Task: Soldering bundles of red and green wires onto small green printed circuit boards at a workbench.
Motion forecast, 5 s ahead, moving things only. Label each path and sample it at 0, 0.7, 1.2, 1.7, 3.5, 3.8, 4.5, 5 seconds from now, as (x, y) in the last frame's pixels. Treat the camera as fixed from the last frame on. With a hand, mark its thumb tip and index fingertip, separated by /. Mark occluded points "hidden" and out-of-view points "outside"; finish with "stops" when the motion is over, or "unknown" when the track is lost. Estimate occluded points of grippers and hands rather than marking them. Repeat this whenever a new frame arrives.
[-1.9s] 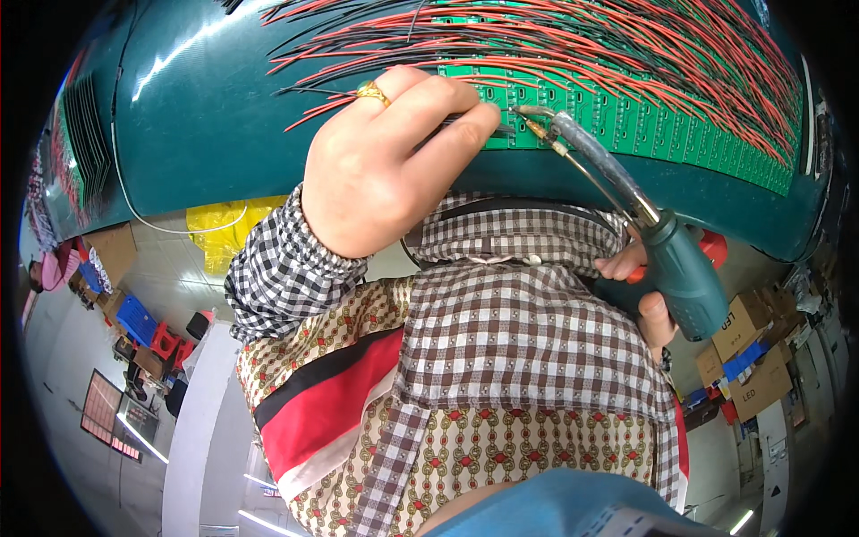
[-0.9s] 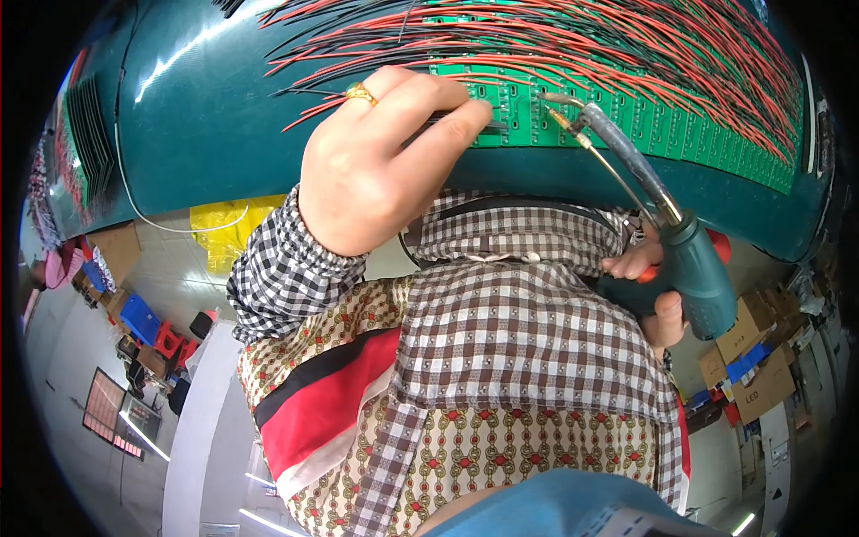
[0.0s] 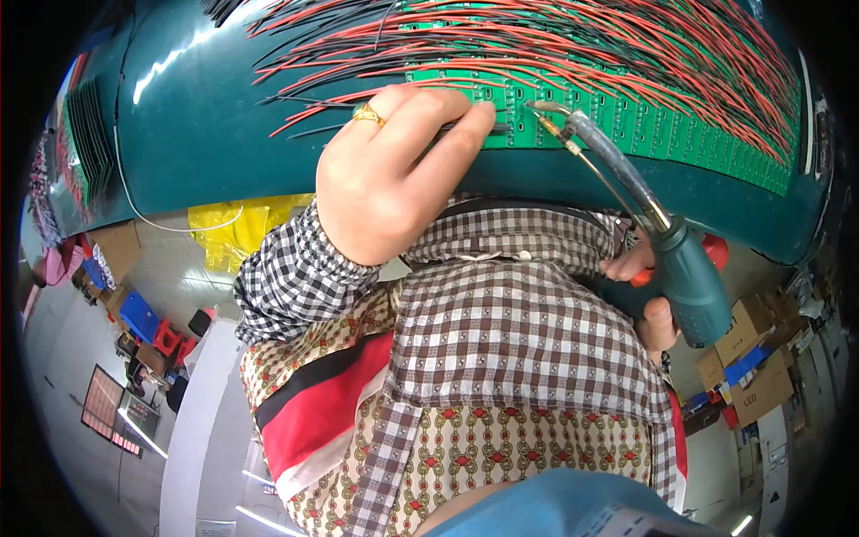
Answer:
teal soldering gun: (678, 251) (664, 249) (679, 250) (698, 252) (676, 254) (671, 253) (684, 255) (693, 255)
small bunch of black wires: (448, 128) (447, 129) (451, 127) (467, 128) (460, 129) stops
left hand: (438, 126)/(486, 108) (439, 128)/(489, 108) (444, 135)/(487, 111) (458, 135)/(509, 105) (452, 130)/(503, 110) unknown
right hand: (658, 310)/(635, 226) (645, 308)/(624, 256) (656, 310)/(634, 249) (677, 308)/(658, 226) (660, 313)/(631, 245) (648, 313)/(628, 253) (662, 314)/(628, 255) (670, 321)/(649, 241)

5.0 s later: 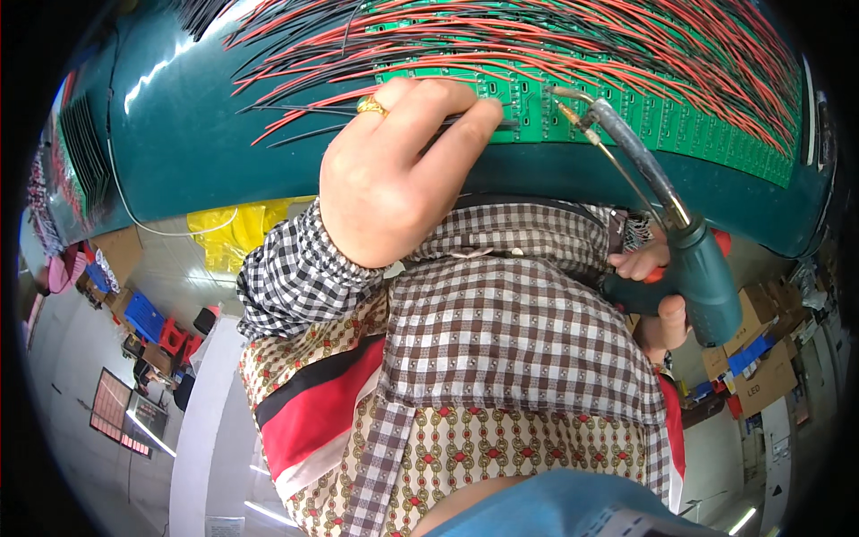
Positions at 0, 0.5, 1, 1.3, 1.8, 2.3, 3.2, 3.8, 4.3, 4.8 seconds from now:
teal soldering gun: (694, 250) (709, 249) (690, 247) (695, 250) (690, 252) (679, 249) (659, 250) (676, 256) (657, 251) (674, 254)
small bunch of black wires: (451, 122) (456, 114) (444, 120) (468, 128) (463, 123) (472, 118) (459, 123) (478, 122) (459, 123) (462, 123)
left hand: (449, 131)/(492, 103) (465, 135)/(493, 91) (455, 140)/(483, 101) (468, 146)/(502, 108) (451, 127)/(500, 103) (455, 128)/(498, 102) (436, 140)/(474, 112) (452, 134)/(493, 111) (435, 133)/(475, 111) (438, 135)/(480, 111)
right hand: (669, 316)/(650, 235) (686, 317)/(667, 222) (667, 321)/(656, 226) (674, 313)/(665, 212) (664, 327)/(653, 242) (645, 315)/(640, 255) (626, 319)/(624, 244) (639, 320)/(636, 255) (632, 314)/(617, 235) (654, 316)/(622, 249)

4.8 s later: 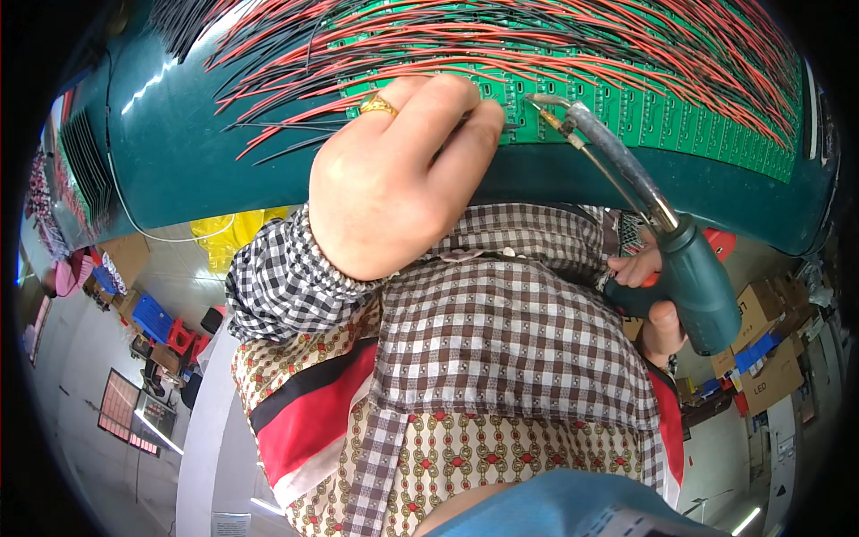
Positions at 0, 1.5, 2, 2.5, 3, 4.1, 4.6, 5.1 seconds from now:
teal soldering gun: (685, 252) (680, 255) (676, 251) (686, 251) (712, 254) (679, 251) stops
small bunch of black wires: (466, 119) (462, 126) (474, 126) (475, 123) (507, 131) (473, 123) (480, 121) (479, 120)
left hand: (442, 132)/(484, 106) (462, 141)/(492, 102) (473, 141)/(501, 101) (470, 132)/(506, 99) (482, 150)/(530, 90) (459, 127)/(508, 101) (467, 126)/(517, 100) (467, 126)/(514, 99)
right hand: (664, 317)/(632, 246) (648, 321)/(634, 247) (655, 311)/(639, 224) (669, 313)/(638, 243) (686, 321)/(667, 226) (654, 316)/(642, 224) (658, 312)/(645, 222) (662, 312)/(641, 230)

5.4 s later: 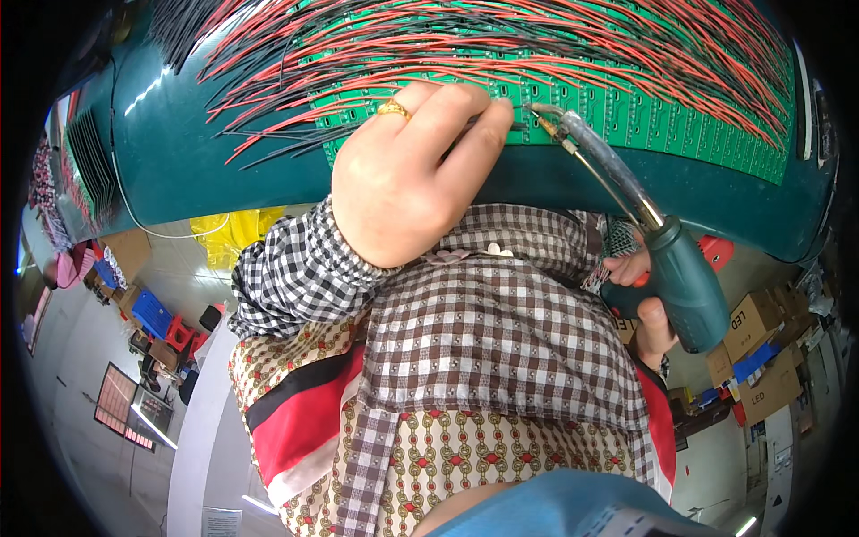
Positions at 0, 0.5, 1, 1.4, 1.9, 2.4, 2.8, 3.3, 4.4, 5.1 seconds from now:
teal soldering gun: (670, 252) (670, 252) (681, 254) (693, 255) (680, 255) (665, 251) (667, 252) (675, 252) (676, 251) (662, 247)
small bunch of black wires: (471, 124) (466, 124) (461, 125) (456, 126) (451, 122) (467, 120) (476, 120) (478, 119) (463, 112) (467, 112)
right hand: (650, 309)/(630, 249) (652, 312)/(627, 251) (661, 314)/(636, 239) (670, 315)/(650, 232) (656, 313)/(643, 230) (640, 306)/(635, 223) (643, 307)/(637, 226) (653, 309)/(641, 226) (652, 308)/(649, 215) (635, 302)/(639, 218)

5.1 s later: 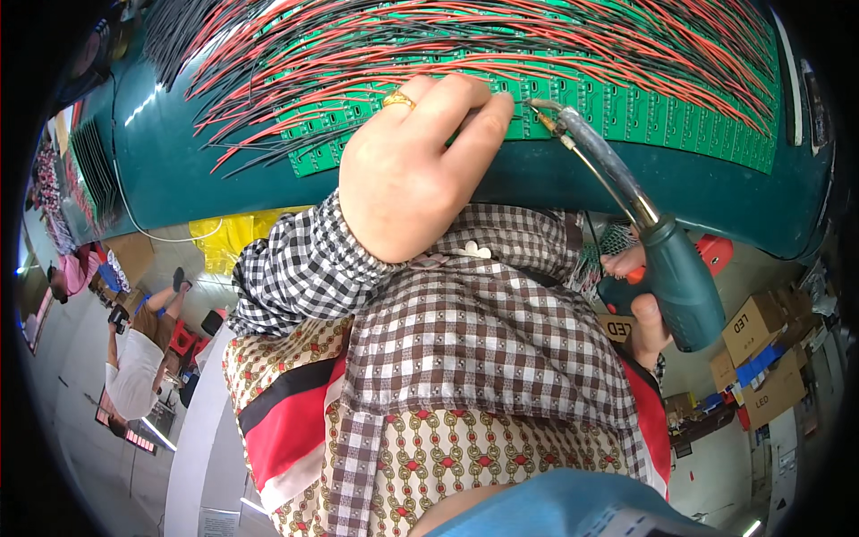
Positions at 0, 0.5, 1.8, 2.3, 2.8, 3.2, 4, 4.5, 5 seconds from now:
teal soldering gun: (666, 250) (674, 253) (688, 251) (675, 245) (671, 244) (685, 245) (758, 263) (797, 233) (793, 232)
left hand: (473, 145)/(506, 101) (468, 144)/(498, 100) (488, 136)/(519, 92) (487, 137)/(515, 92) (485, 133)/(510, 92) (486, 128)/(511, 89) (490, 152)/(523, 109) (211, 4)/outside outside
right hand: (640, 305)/(643, 221) (641, 312)/(635, 224) (664, 305)/(656, 224) (650, 303)/(637, 243) (647, 303)/(634, 243) (660, 302)/(641, 241) (753, 323)/(721, 217) (794, 257)/(776, 195) (793, 255)/(776, 190)

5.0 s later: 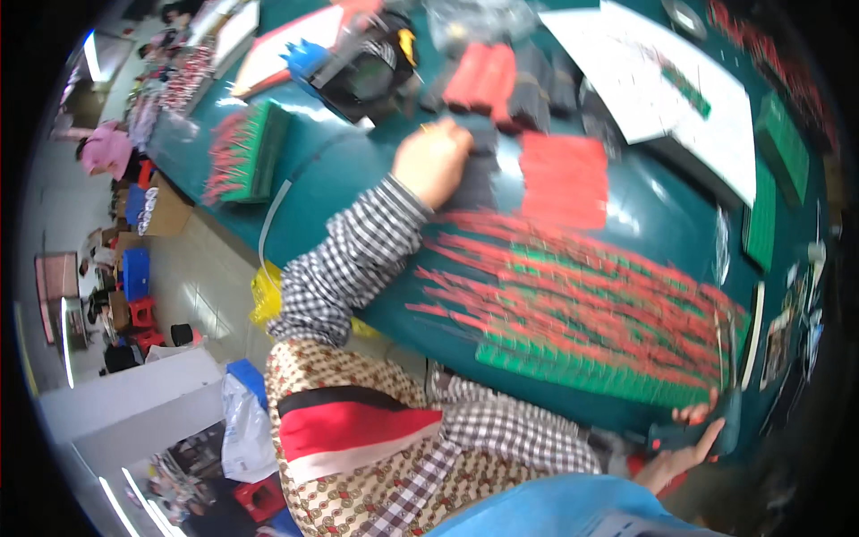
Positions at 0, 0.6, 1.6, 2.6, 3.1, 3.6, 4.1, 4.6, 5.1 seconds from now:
teal soldering gun: (722, 409) (713, 425) (666, 440) (641, 435) (642, 434) (640, 433) (638, 430) (645, 430) (659, 432)
small bunch of black wires: (474, 158) hidden (566, 339) (568, 336) (573, 339) stops
left hand: (459, 152)/(460, 149) (604, 207)/(612, 205) (558, 344)/(586, 336) (565, 347)/(585, 333) (565, 349)/(586, 335) (568, 348)/(585, 335) (569, 347)/(584, 335) (566, 341)/(588, 333) (573, 347)/(598, 335)
right hand: (720, 422)/(712, 388) (711, 447)/(699, 402) (653, 466)/(646, 423) (622, 459)/(622, 428) (614, 462)/(623, 429) (614, 461)/(621, 429) (611, 457)/(617, 429) (622, 458)/(624, 425) (640, 457)/(635, 424)

